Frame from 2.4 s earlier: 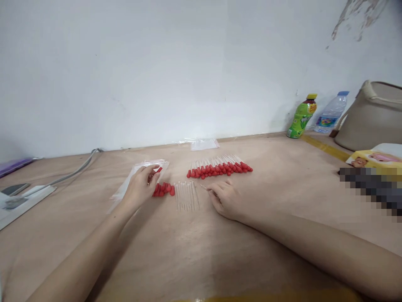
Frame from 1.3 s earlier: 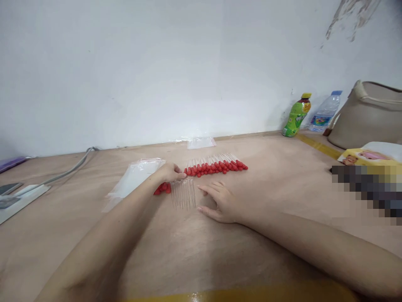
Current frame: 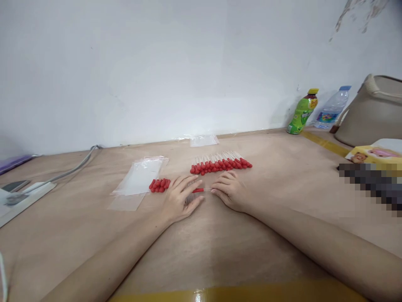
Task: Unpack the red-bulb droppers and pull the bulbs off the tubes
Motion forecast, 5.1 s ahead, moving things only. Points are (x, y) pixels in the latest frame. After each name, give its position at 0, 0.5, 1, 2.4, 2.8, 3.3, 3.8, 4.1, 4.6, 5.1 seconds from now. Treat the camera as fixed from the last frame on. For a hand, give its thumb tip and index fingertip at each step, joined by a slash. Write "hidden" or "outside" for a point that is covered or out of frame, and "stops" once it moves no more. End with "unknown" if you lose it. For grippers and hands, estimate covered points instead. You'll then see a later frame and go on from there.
red rubber bulb: (198, 190) (202, 193) (200, 196) (165, 180) hidden hidden hidden hidden hidden hidden
clear dropper tube: (209, 190) (207, 193) (206, 196) (197, 191) (199, 192) (199, 192) (199, 192) hidden hidden hidden
red rubber bulb: hidden hidden hidden (192, 171) (192, 171) (192, 170) (187, 176) (200, 190) (204, 191) (203, 197)
clear dropper tube: hidden hidden hidden hidden hidden hidden (195, 166) (211, 187) (209, 191) (209, 196)
left hand: (200, 196)/(203, 183) (199, 195)/(206, 190) (199, 198)/(205, 194) (168, 182)/(164, 180) (174, 173)/(169, 174) (196, 172)/(192, 170) (186, 181)/(183, 182) (194, 193)/(195, 192) (206, 192)/(208, 189) (203, 198)/(206, 197)
right hand: (213, 191)/(211, 191) (209, 195)/(205, 195) (213, 197)/(209, 200) (197, 207)/(198, 194) (200, 209)/(198, 189) (210, 196)/(208, 183) (215, 186)/(213, 167) (213, 190)/(208, 185) (212, 194)/(210, 193) (214, 198)/(207, 200)

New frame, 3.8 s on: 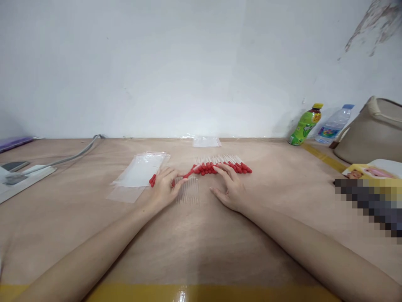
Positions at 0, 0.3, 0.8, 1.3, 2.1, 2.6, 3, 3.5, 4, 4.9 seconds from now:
red rubber bulb: (188, 174) (199, 190) (203, 191) (202, 196) (202, 196) (202, 196) (200, 197) (177, 169) (161, 170) hidden
clear dropper tube: (197, 165) (210, 188) (208, 192) (208, 196) (209, 195) (207, 196) (207, 197) (214, 182) (200, 191) (202, 193)
left hand: (186, 179)/(184, 179) (193, 192)/(194, 191) (205, 192)/(207, 189) (201, 197)/(205, 197) (205, 198)/(210, 192) (203, 197)/(205, 197) (202, 199)/(205, 198) (176, 171)/(180, 167) (166, 171)/(161, 168) (200, 174)/(194, 167)
right hand: (214, 188)/(214, 168) (212, 191)/(208, 185) (211, 194)/(208, 193) (212, 199)/(205, 199) (213, 198)/(207, 198) (213, 198)/(208, 199) (214, 199)/(208, 199) (221, 185)/(214, 181) (201, 198)/(203, 191) (212, 192)/(211, 185)

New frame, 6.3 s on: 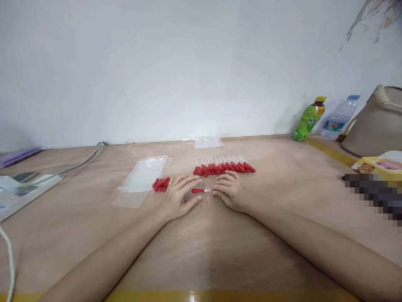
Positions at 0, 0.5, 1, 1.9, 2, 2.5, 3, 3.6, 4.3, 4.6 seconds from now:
red rubber bulb: (198, 191) (203, 194) (204, 197) (204, 200) (204, 200) (203, 200) (204, 201) (180, 185) (155, 177) hidden
clear dropper tube: (210, 190) (208, 194) (209, 197) (208, 198) (209, 199) (210, 200) (212, 201) (226, 182) (211, 187) (206, 193)
left hand: (200, 196)/(201, 182) (204, 196)/(207, 192) (203, 199)/(208, 196) (206, 200)/(209, 198) (206, 201)/(210, 199) (205, 202)/(208, 201) (204, 203)/(203, 201) (179, 187)/(183, 185) (165, 177)/(159, 178) (160, 166)/(157, 170)
right hand: (214, 192)/(213, 191) (210, 196)/(206, 193) (214, 199)/(210, 198) (212, 201)/(207, 200) (213, 201)/(208, 202) (216, 202)/(211, 200) (219, 203)/(213, 200) (233, 185)/(227, 180) (217, 187)/(212, 186) (205, 196)/(205, 187)

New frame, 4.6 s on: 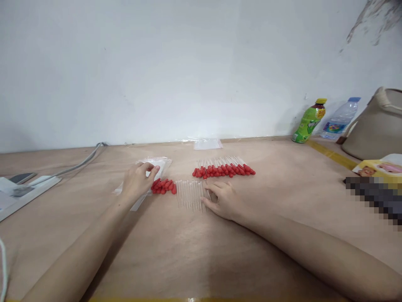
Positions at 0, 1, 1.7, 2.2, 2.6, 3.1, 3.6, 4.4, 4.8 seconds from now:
red rubber bulb: (195, 173) (197, 168) (201, 198) (204, 199) (204, 201) (204, 203) (203, 206) (153, 175) hidden
clear dropper tube: hidden (204, 157) (213, 198) (211, 199) (209, 201) (209, 203) (211, 205) (211, 189) (205, 196)
left hand: (159, 168)/(155, 172) (195, 170)/(192, 174) (202, 206)/(203, 185) (206, 202)/(209, 193) (205, 203)/(210, 196) (204, 204)/(207, 202) (204, 207)/(207, 205) (160, 173)/(158, 171) (159, 166)/(156, 173)
right hand: (204, 199)/(204, 190) (219, 184)/(217, 172) (215, 200)/(212, 199) (213, 201)/(209, 197) (212, 204)/(208, 202) (212, 205)/(208, 205) (219, 207)/(211, 204) (220, 190)/(216, 188) (207, 194)/(209, 189)

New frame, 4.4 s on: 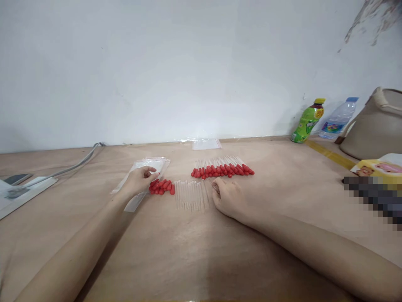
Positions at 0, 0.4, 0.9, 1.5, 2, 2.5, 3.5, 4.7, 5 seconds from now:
clear dropper tube: (210, 190) (204, 196) (209, 196) hidden hidden hidden hidden hidden hidden
red rubber bulb: hidden hidden hidden (191, 176) (198, 195) (202, 197) (199, 206) hidden hidden
clear dropper tube: hidden hidden hidden (203, 167) (210, 195) (209, 197) (209, 206) (209, 198) hidden
left hand: (159, 173)/(156, 172) (157, 167)/(155, 174) (202, 177)/(194, 175) (189, 182)/(187, 181) (193, 197)/(192, 193) (204, 200)/(208, 193) (198, 207)/(202, 205) unknown
right hand: (219, 190)/(215, 188) (206, 194)/(208, 189) (219, 184)/(219, 181) (220, 183)/(220, 171) (216, 196)/(212, 194) (212, 201)/(208, 196) (221, 203)/(214, 204) (209, 196)/(212, 192) (218, 186)/(218, 186)

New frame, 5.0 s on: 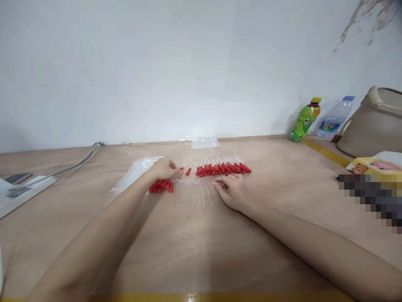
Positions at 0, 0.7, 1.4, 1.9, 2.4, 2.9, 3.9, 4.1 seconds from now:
red rubber bulb: hidden (197, 193) (202, 196) (201, 199) (173, 184) (154, 175) stops
clear dropper tube: hidden (208, 192) (205, 196) (206, 199) (217, 183) (216, 187) hidden hidden
right hand: (215, 184)/(215, 184) (213, 194)/(209, 191) (211, 198)/(205, 194) (216, 200)/(211, 200) (225, 186)/(221, 184) (223, 185)/(219, 184) (211, 195)/(209, 189) (214, 191)/(211, 185)

